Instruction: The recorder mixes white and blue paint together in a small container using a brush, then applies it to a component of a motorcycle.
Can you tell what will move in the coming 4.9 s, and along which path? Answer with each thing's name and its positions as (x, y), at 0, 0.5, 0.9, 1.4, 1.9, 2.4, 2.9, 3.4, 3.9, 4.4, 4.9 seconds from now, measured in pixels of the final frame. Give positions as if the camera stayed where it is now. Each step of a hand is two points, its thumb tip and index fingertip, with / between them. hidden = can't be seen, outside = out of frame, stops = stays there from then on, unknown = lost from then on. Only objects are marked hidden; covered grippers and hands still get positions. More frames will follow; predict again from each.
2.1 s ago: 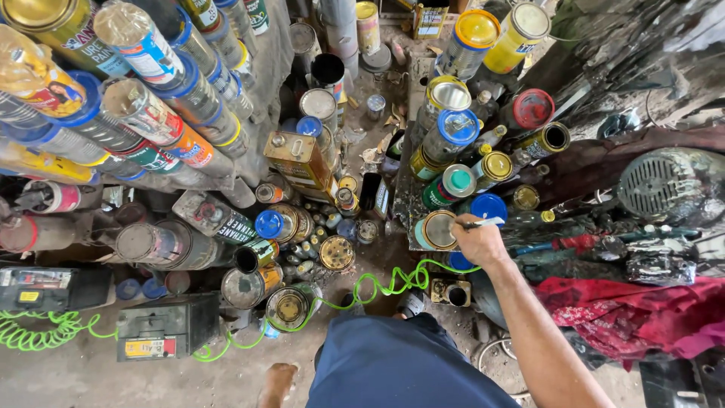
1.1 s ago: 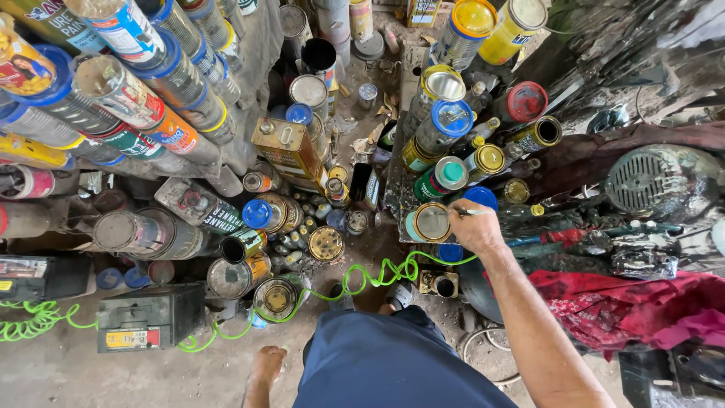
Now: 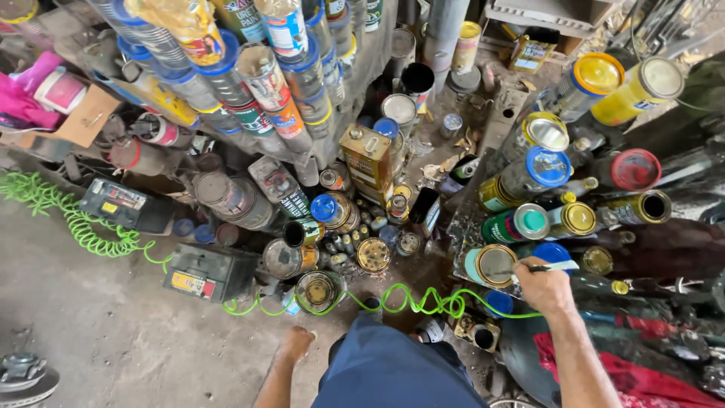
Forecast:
long paint-stained stirring tool with dark handle: (539, 269) (528, 264) (537, 267) (542, 271) (538, 272) (536, 272) (540, 272) (547, 279) (565, 283) (561, 279) (567, 279)
left hand: (308, 341)/(309, 339) (305, 356)/(309, 349) (303, 345)/(309, 342) (312, 329)/(308, 326) (314, 331)/(310, 329) (315, 330)/(311, 328) (317, 324)/(314, 326) (426, 280)/(417, 273) (478, 262)/(465, 256) (483, 264)/(465, 266) (489, 264)/(463, 264)
right hand: (519, 261)/(521, 262) (514, 258)/(514, 257) (523, 261)/(522, 261) (526, 264)/(524, 263) (523, 265)/(523, 265) (521, 264)/(520, 263) (524, 265)/(523, 263) (532, 271)/(530, 270) (549, 273)/(547, 271) stops

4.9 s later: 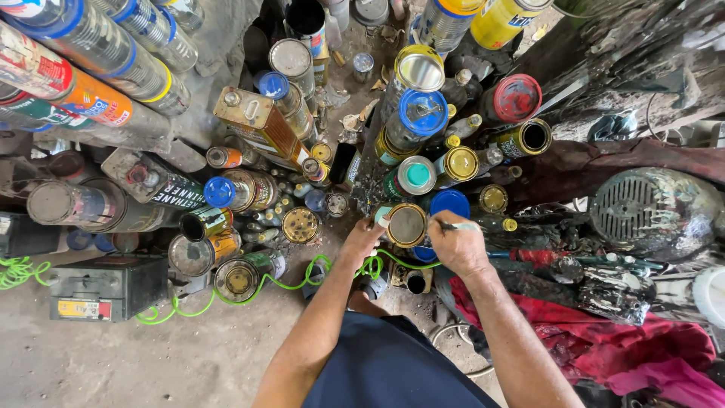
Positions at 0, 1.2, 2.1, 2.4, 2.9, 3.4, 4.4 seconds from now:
left hand: (388, 220)/(371, 222) (388, 228)/(377, 232) (385, 225)/(378, 230) (385, 225)/(378, 230) (383, 223)/(377, 229) (381, 221)/(379, 227) (357, 221)/(364, 229)

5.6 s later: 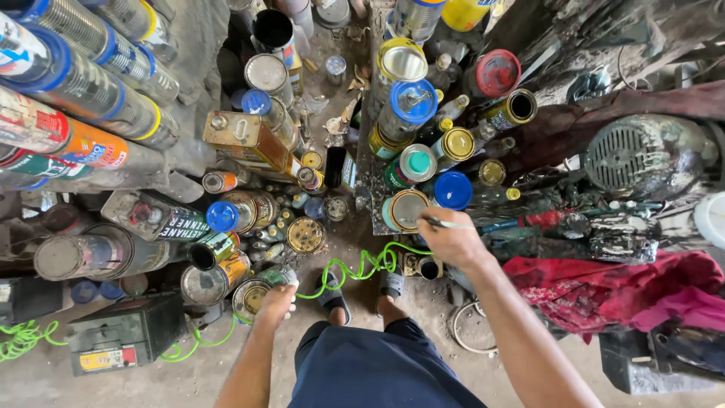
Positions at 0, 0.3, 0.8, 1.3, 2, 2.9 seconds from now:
long paint-stained stirring tool with dark handle: (434, 221) (439, 211) (498, 223) (513, 232) (571, 226) (626, 106)
left hand: (295, 285)/(295, 293) (297, 298)/(298, 305) (329, 281)/(330, 288) (338, 273)/(339, 279) (337, 281)/(331, 286) (286, 299)/(279, 302)
right hand: (425, 220)/(423, 216) (422, 208)/(422, 207) (483, 222)/(479, 214) (503, 232)/(499, 221) (562, 226)/(551, 218) (605, 87)/(601, 89)

